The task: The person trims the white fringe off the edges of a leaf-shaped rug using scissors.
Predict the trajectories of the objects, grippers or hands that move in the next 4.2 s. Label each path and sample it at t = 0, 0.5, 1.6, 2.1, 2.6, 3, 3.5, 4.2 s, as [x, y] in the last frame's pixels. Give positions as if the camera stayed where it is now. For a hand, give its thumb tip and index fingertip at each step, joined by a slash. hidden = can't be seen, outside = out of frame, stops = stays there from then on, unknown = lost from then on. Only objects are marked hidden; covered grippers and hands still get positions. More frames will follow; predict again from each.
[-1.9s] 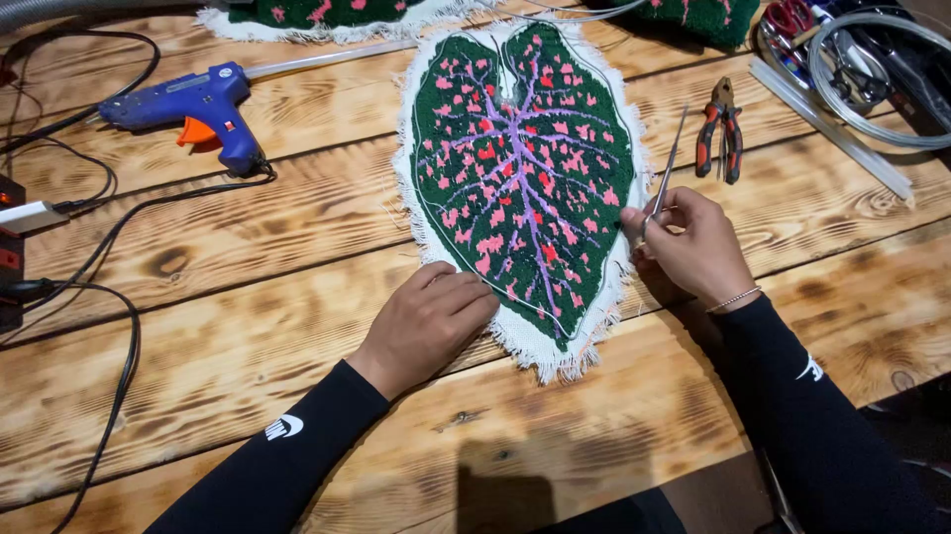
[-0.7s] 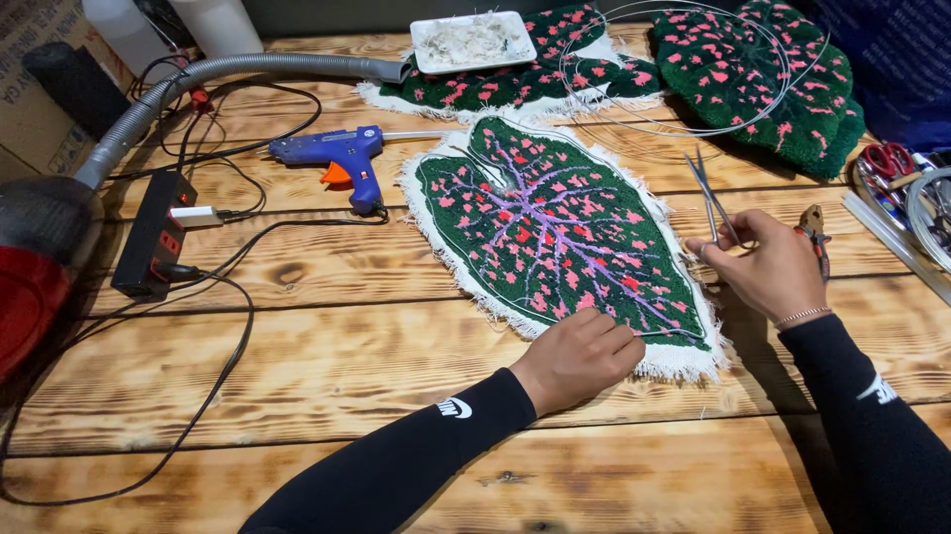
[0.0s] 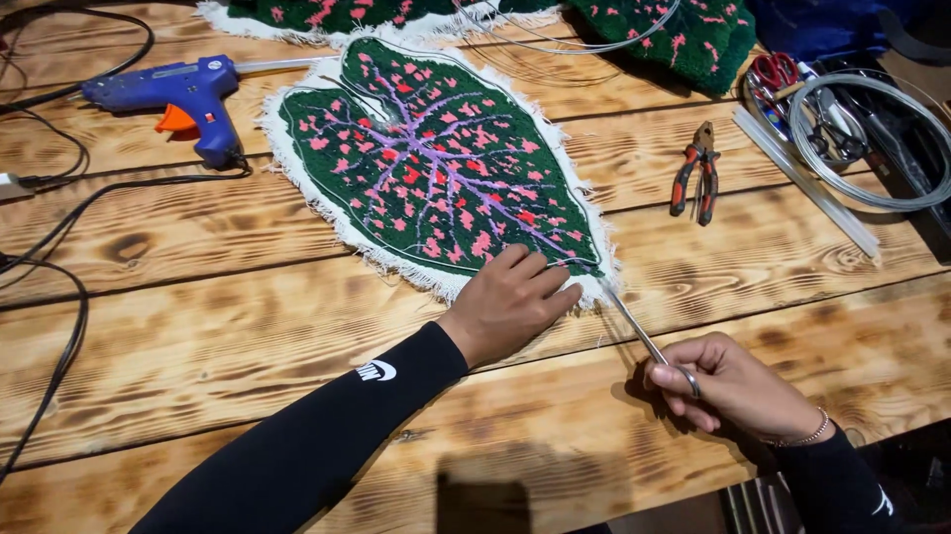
green leaf-shaped rug with purple veins and white fringe: [435, 163] [440, 161] [446, 155] stops
silver metal scissors: [648, 341] [646, 363] [625, 352] [612, 347] [609, 355] [613, 347] [609, 338] [610, 335]
right hand: [655, 371]/[657, 398] [662, 393]/[677, 430] [636, 381]/[645, 416] [618, 376]/[630, 415] [603, 382]/[614, 418] [618, 374]/[636, 417] [611, 369]/[628, 404] [613, 366]/[630, 405]

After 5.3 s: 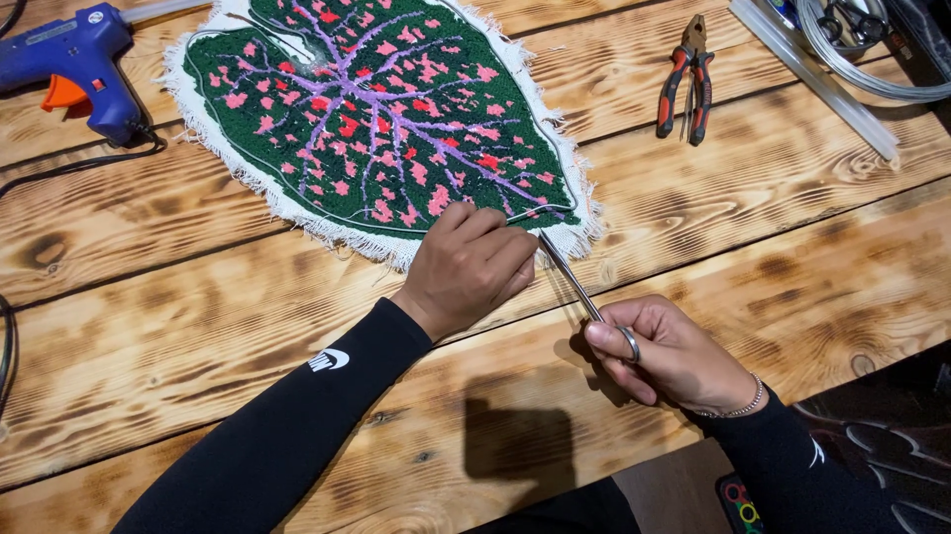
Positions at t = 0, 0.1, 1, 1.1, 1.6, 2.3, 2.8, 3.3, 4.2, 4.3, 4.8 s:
silver metal scissors: [582, 295] [583, 294] [596, 300] [597, 305] [572, 322] [576, 322] [568, 322] [563, 319] [551, 317] stops
left hand: [535, 258]/[527, 247] [534, 253]/[527, 245] [538, 262]/[532, 242] [534, 268]/[532, 230] [503, 271]/[509, 256] [502, 272]/[511, 262] [503, 276]/[510, 264] [505, 272]/[512, 261] stops
right hand: [593, 326]/[614, 365] [591, 325]/[613, 366] [607, 328]/[623, 369] [607, 336]/[613, 377] [583, 350]/[604, 390] [592, 352]/[607, 394] [583, 352]/[600, 392] [571, 343]/[583, 387] [549, 344]/[576, 394] [548, 344]/[574, 395] [544, 351]/[569, 390]

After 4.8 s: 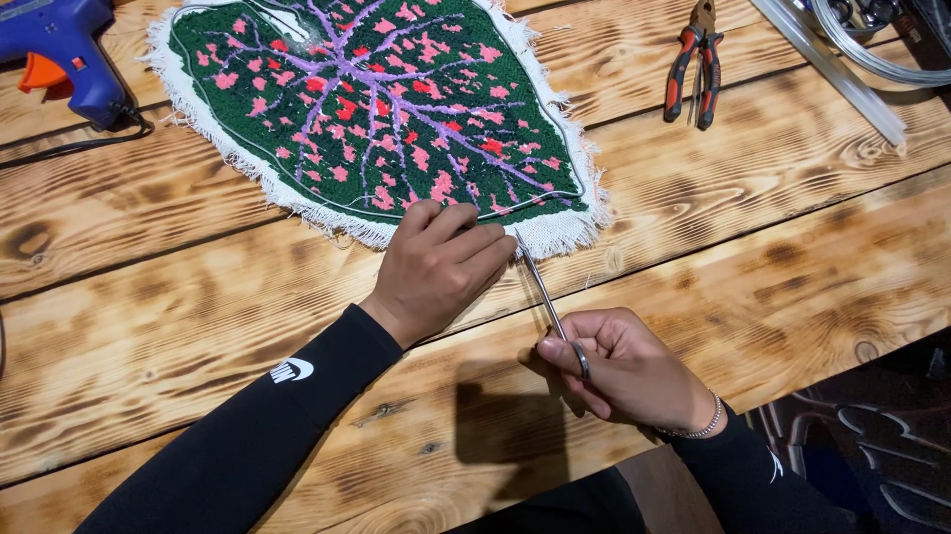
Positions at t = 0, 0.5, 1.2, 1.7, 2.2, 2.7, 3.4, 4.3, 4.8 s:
silver metal scissors: [551, 311] [551, 302] [550, 301] [551, 297] [558, 299] [551, 302] [527, 307] [516, 307] [519, 308]
left hand: [505, 260]/[508, 244] [506, 259]/[507, 244] [506, 262]/[506, 244] [504, 262]/[504, 245] [506, 250]/[502, 227] [475, 255]/[475, 243] stops
right hand: [544, 341]/[569, 380] [548, 333]/[554, 367] [549, 330]/[549, 367] [554, 326]/[563, 366] [564, 324]/[580, 369] [568, 333]/[566, 376] [538, 335]/[553, 382] [514, 344]/[510, 376] [520, 342]/[514, 379]

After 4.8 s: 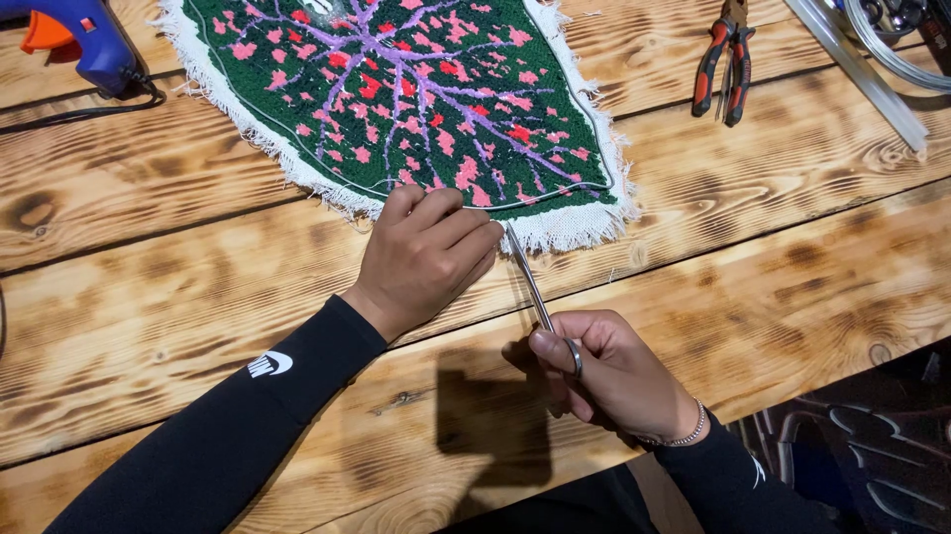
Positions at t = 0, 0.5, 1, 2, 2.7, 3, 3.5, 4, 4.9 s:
green leaf-shaped rug with purple veins and white fringe: [404, 74] [405, 75] [404, 74] [431, 87] stops
silver metal scissors: [538, 300] [535, 298] [540, 298] [592, 300] [574, 301] [574, 301] [570, 299] [562, 294] [561, 295]
left hand: [494, 244]/[492, 233] [496, 245]/[491, 235] [494, 248]/[490, 234] [515, 240]/[522, 232] stops
right hand: [539, 335]/[530, 372] [534, 331]/[535, 370] [544, 332]/[549, 373] [614, 319]/[600, 380] [587, 331]/[582, 379] [586, 333]/[582, 376] [575, 328]/[578, 372] [560, 327]/[567, 375] [556, 330]/[560, 369]

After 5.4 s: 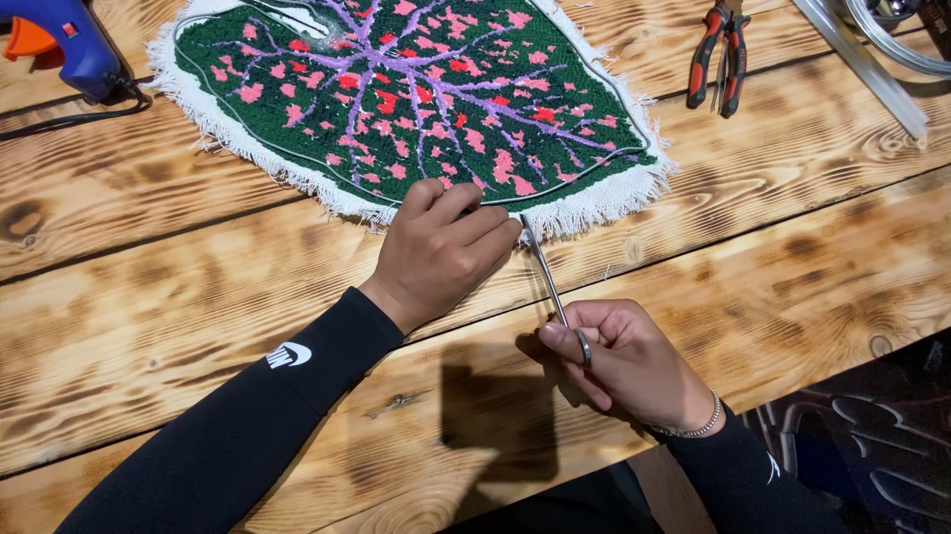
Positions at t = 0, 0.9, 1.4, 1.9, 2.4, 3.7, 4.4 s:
silver metal scissors: [553, 292] [544, 298] [539, 304] [535, 298] [526, 294] stops
left hand: [510, 239]/[511, 229] [485, 239]/[481, 235] stops
right hand: [549, 326]/[560, 366] [552, 330]/[538, 369] [546, 336]/[541, 380] [541, 333]/[518, 369] [520, 332]/[513, 369] [517, 325]/[517, 362] [515, 334]/[514, 363]

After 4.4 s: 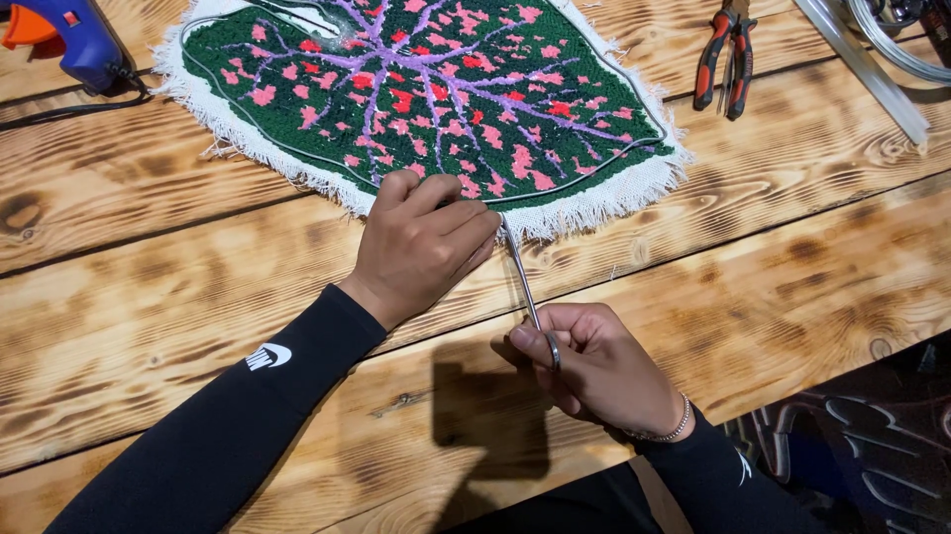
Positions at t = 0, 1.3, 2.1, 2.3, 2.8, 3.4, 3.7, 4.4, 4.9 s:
green leaf-shaped rug with purple veins and white fringe: [425, 80] [435, 83] [454, 90] [454, 90] [447, 94] stops
silver metal scissors: [528, 295] [555, 309] [615, 259] [650, 245] [694, 210] [658, 164] [610, 102] outside outside
left hand: [494, 237]/[489, 226] [484, 235]/[481, 230] [503, 236]/[501, 220] [510, 241]/[504, 223] [603, 294]/[612, 249] [548, 228]/[542, 220] [401, 32]/[395, 44] outside outside
right hand: [520, 332]/[518, 362] [567, 345]/[574, 388] [622, 287]/[631, 272] [623, 280]/[633, 275] [625, 279]/[644, 265] [593, 228]/[583, 234] [559, 177]/[552, 194] outside outside

